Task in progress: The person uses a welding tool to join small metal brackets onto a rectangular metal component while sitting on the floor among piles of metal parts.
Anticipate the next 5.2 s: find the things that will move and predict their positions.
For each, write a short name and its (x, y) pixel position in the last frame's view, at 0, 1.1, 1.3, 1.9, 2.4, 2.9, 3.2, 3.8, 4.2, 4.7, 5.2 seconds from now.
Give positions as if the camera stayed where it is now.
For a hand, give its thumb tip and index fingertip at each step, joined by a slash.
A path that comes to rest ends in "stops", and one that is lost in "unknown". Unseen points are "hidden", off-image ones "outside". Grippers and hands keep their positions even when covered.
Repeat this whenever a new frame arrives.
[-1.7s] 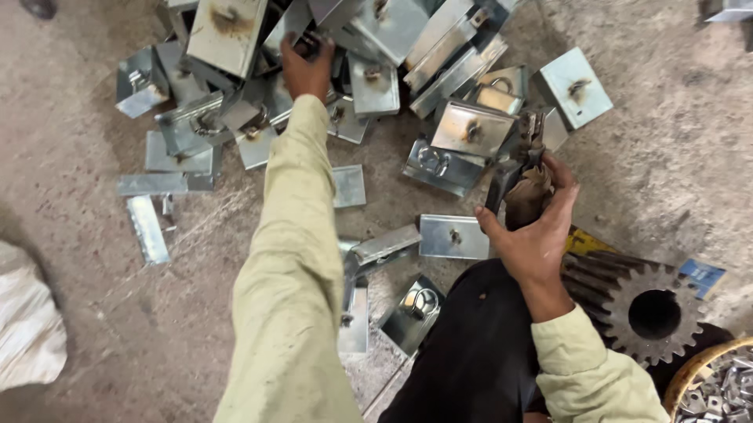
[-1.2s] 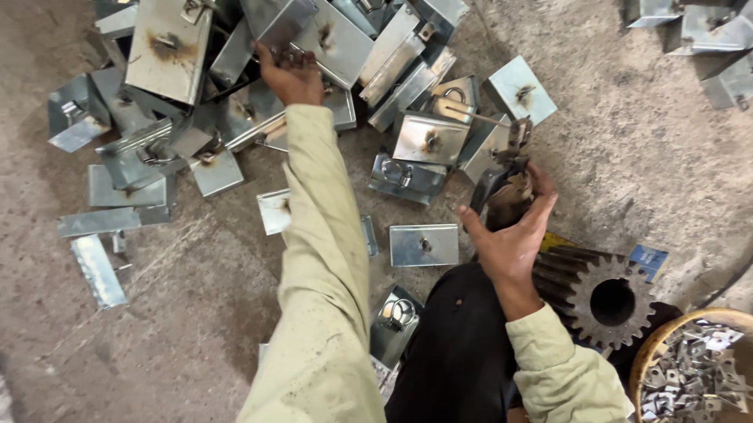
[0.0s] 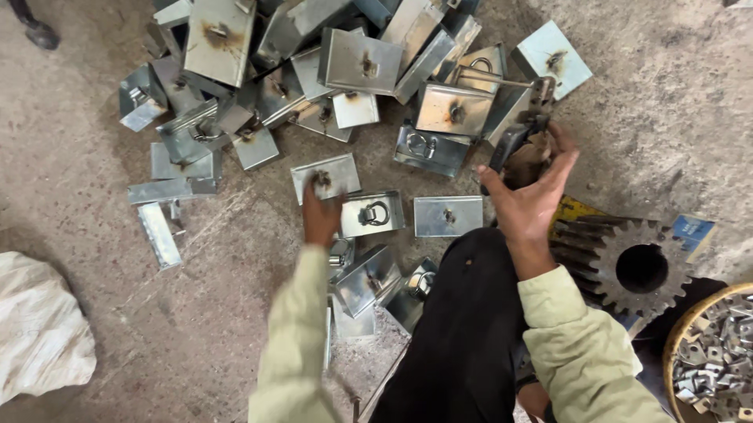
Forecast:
welding electrode holder: (522, 143) (536, 142) (540, 149) (548, 147) (549, 151) (548, 145) (536, 133) (543, 133) outside outside outside
rectangular metal box with scorch mark: (326, 177) (326, 177) (326, 177) (326, 177) (326, 177) (326, 177) (326, 177) (291, 220) (311, 134) (685, 164) (674, 273)
metal box with ring handle: hidden (379, 245) (380, 228) (380, 228) (380, 228) (380, 228) (380, 228) (380, 228) hidden hidden hidden
small metal box: (355, 108) (405, 289) (403, 256) (410, 237) (410, 237) (410, 237) (410, 237) (410, 237) hidden hidden hidden
rectangular metal box with ring: hidden (391, 150) (391, 150) (413, 158) (354, 258) (381, 284) (381, 284) (381, 284) (381, 284) hidden hidden
left hand: (343, 195)/(314, 176) (387, 288)/(386, 286) (377, 267)/(375, 251) (406, 167)/(403, 149) (379, 299)/(382, 296) (333, 201)/(323, 179) (299, 210)/(284, 162) (298, 246)/(305, 243) (313, 196)/(311, 178) (618, 226)/(575, 162) (606, 286)/(650, 216)
right hand: (481, 169)/(551, 130) (494, 167)/(564, 131) (498, 174)/(570, 132) (504, 169)/(584, 133) (506, 172)/(573, 141) (507, 172)/(575, 135) (496, 154)/(566, 113) (496, 158)/(576, 117) (751, 312)/outside outside outside

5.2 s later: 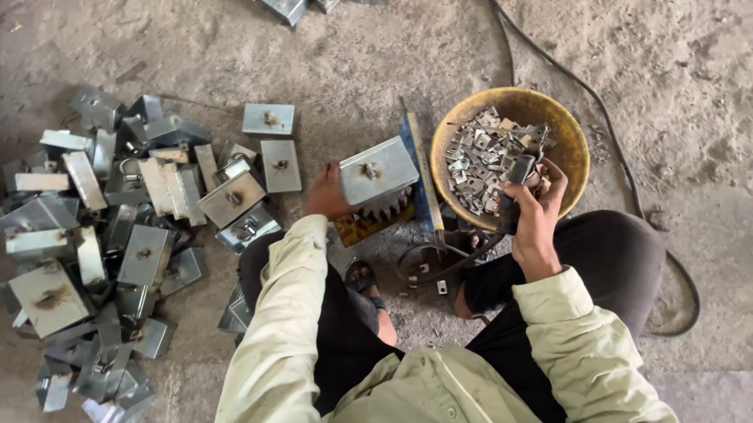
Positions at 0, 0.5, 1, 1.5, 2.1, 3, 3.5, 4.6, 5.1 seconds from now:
welding electrode holder: (519, 184) (562, 179) (566, 169) (525, 177) (424, 211) (428, 228) (417, 239) (411, 243) (405, 242)
small metal bracket with hole: hidden hidden (453, 185) (405, 201) (321, 234) (357, 203) stops
left hand: (358, 209)/(335, 159) (456, 197)/(457, 185) (467, 187)/(459, 184) (410, 202)/(408, 200) (330, 225)/(330, 227) (352, 212)/(353, 211) (355, 210)/(355, 211) (355, 211)/(355, 212) (356, 218)/(355, 216)
right hand: (510, 186)/(539, 159) (558, 178)/(585, 159) (557, 173)/(587, 152) (520, 178)/(548, 156) (409, 234)/(438, 190) (408, 249)/(445, 203) (398, 264)/(432, 219) (393, 267)/(418, 222) (390, 265)/(414, 220)

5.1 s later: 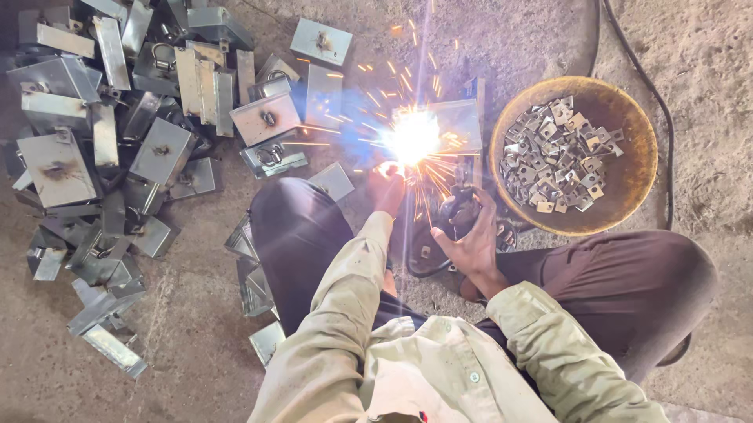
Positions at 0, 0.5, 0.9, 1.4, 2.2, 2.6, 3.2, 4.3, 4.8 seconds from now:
welding electrode holder: (459, 209) (463, 207) (455, 211) (449, 207) (465, 194) (529, 179) (558, 178) (505, 202) (499, 203)
rectangular metal box with scorch mark: (440, 129) (440, 129) (440, 129) (440, 129) (440, 129) (440, 129) (414, 137) (432, 121) (430, 119)
small metal bracket with hole: (400, 162) (400, 160) (402, 160) (398, 161) (406, 157) (406, 157) (416, 180) (468, 143) (468, 142)
left hand: (397, 173)/(395, 170) (396, 164)/(393, 169) (398, 164)/(395, 164) (396, 170)/(391, 164) (397, 162)/(396, 164) (387, 149)/(382, 153) (374, 129)/(370, 145) (417, 154)/(419, 144) (418, 151)/(419, 144)
right hand: (435, 228)/(476, 187) (432, 231)/(461, 199) (431, 230)/(472, 190) (429, 227)/(466, 185) (441, 214)/(487, 173) (498, 192)/(560, 163) (528, 189)/(586, 166) (479, 216)/(527, 175) (477, 223)/(520, 180)

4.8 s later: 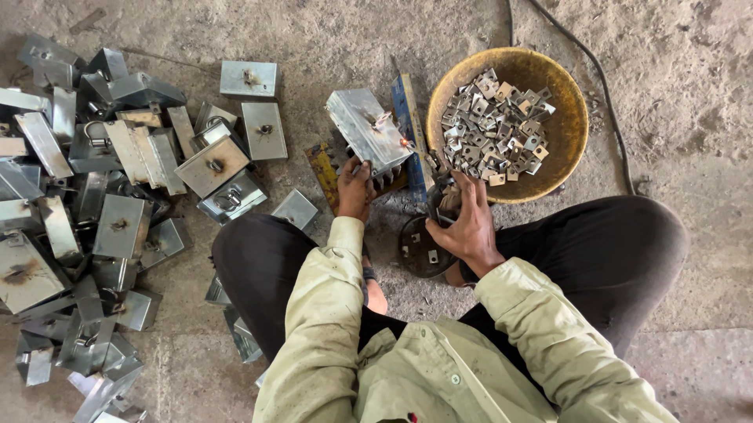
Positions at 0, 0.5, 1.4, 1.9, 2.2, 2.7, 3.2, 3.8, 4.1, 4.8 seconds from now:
welding electrode holder: (446, 197) (441, 198) (463, 177) (504, 166) (504, 171) (473, 166) (487, 159) (485, 168) (431, 182) (409, 211)
small metal bracket with hole: (408, 143) (408, 142) (407, 140) (407, 100) (391, 99) stops
small metal bracket with hole: hidden hidden hidden hidden hidden (364, 197) (375, 196) (352, 175) (345, 177) (353, 178)
left hand: (366, 165)/(365, 157) (365, 165)/(364, 157) (366, 165)/(363, 154) (398, 163)/(400, 154) (396, 167)/(390, 170) (367, 202)/(356, 185) (384, 197)/(380, 190) (354, 181)/(347, 180) (346, 182)/(348, 186) (348, 180)/(347, 183)
right hand: (432, 222)/(458, 171) (426, 218)/(452, 170) (435, 199)/(483, 156) (476, 183)/(527, 149) (478, 186)/(527, 152) (455, 180)/(493, 144) (468, 172)/(506, 137) (465, 181)/(502, 148) (410, 207)/(441, 161) (393, 232)/(417, 184)

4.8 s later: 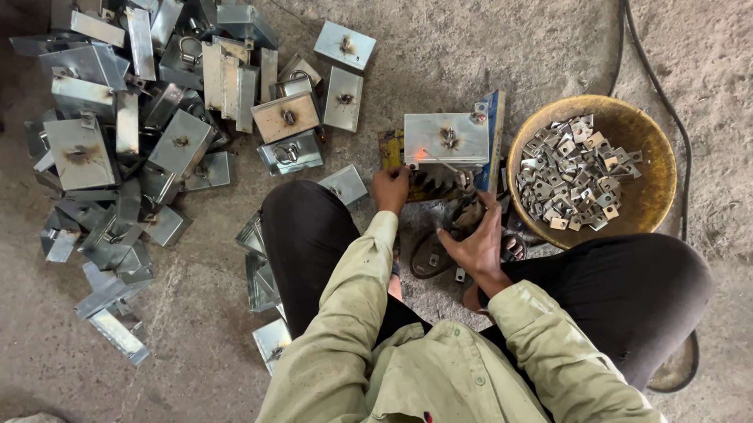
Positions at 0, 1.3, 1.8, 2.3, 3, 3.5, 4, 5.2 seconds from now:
welding electrode holder: (466, 214) (456, 214) (451, 210) (510, 195) (573, 210) (551, 223) (566, 227) (483, 210)
rectangular metal box with scorch mark: (446, 139) (446, 139) (446, 139) (446, 139) (464, 137) (454, 144) (444, 151) (411, 128)
small metal bracket with hole: (480, 109) (480, 109) (480, 109) (480, 109) (503, 105) (466, 107) (429, 109) (382, 95)
small metal bracket with hole: (412, 167) (408, 166) (411, 166) (413, 165) hidden hidden (458, 191) (448, 146)
left hand: (407, 167)/(403, 170) (404, 163)/(407, 167) (405, 169)/(404, 166) (405, 168)/(403, 166) (460, 158)/(456, 157) (555, 181)/(550, 184) (400, 164)/(411, 172) (406, 164)/(406, 156)
right hand: (442, 228)/(484, 191) (437, 231)/(472, 190) (438, 231)/(468, 188) (481, 205)/(538, 174) (530, 217)/(605, 206) (518, 240)/(569, 217) (586, 211)/(569, 203) (461, 227)/(504, 187)

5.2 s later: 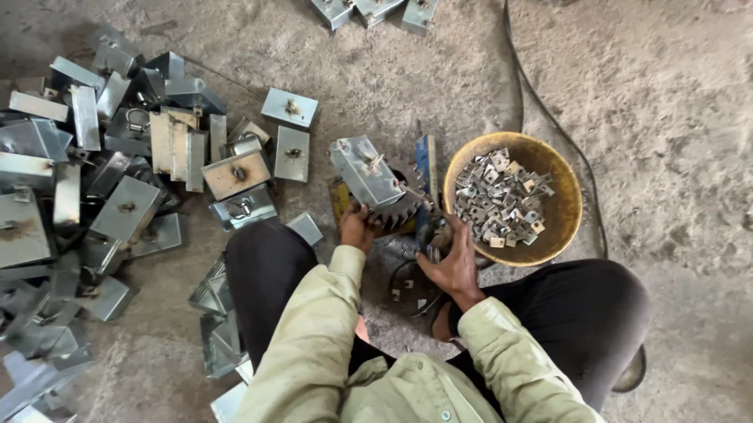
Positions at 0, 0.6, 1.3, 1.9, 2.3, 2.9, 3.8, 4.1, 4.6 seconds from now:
welding electrode holder: (435, 234) (436, 231) (434, 226) (436, 225) (479, 216) (515, 208) (474, 236) (471, 233) (482, 232)
rectangular metal box with scorch mark: (366, 172) (370, 169) (377, 162) (372, 164) (375, 171) (398, 165) hidden hidden hidden
left hand: (364, 204)/(363, 198) (371, 202)/(370, 196) (377, 205)/(374, 197) (377, 206)/(379, 200) (374, 202)/(372, 198) (394, 158)/(392, 164) (206, 359)/(185, 355) (217, 368)/(201, 365) (278, 344)/(275, 335)
right hand: (419, 252)/(450, 212) (420, 250)/(447, 209) (420, 244)/(446, 204) (422, 242)/(447, 202) (452, 227)/(500, 199) (492, 215)/(534, 198) (493, 214)/(474, 218) (482, 213)/(470, 220) (493, 212)/(479, 217)

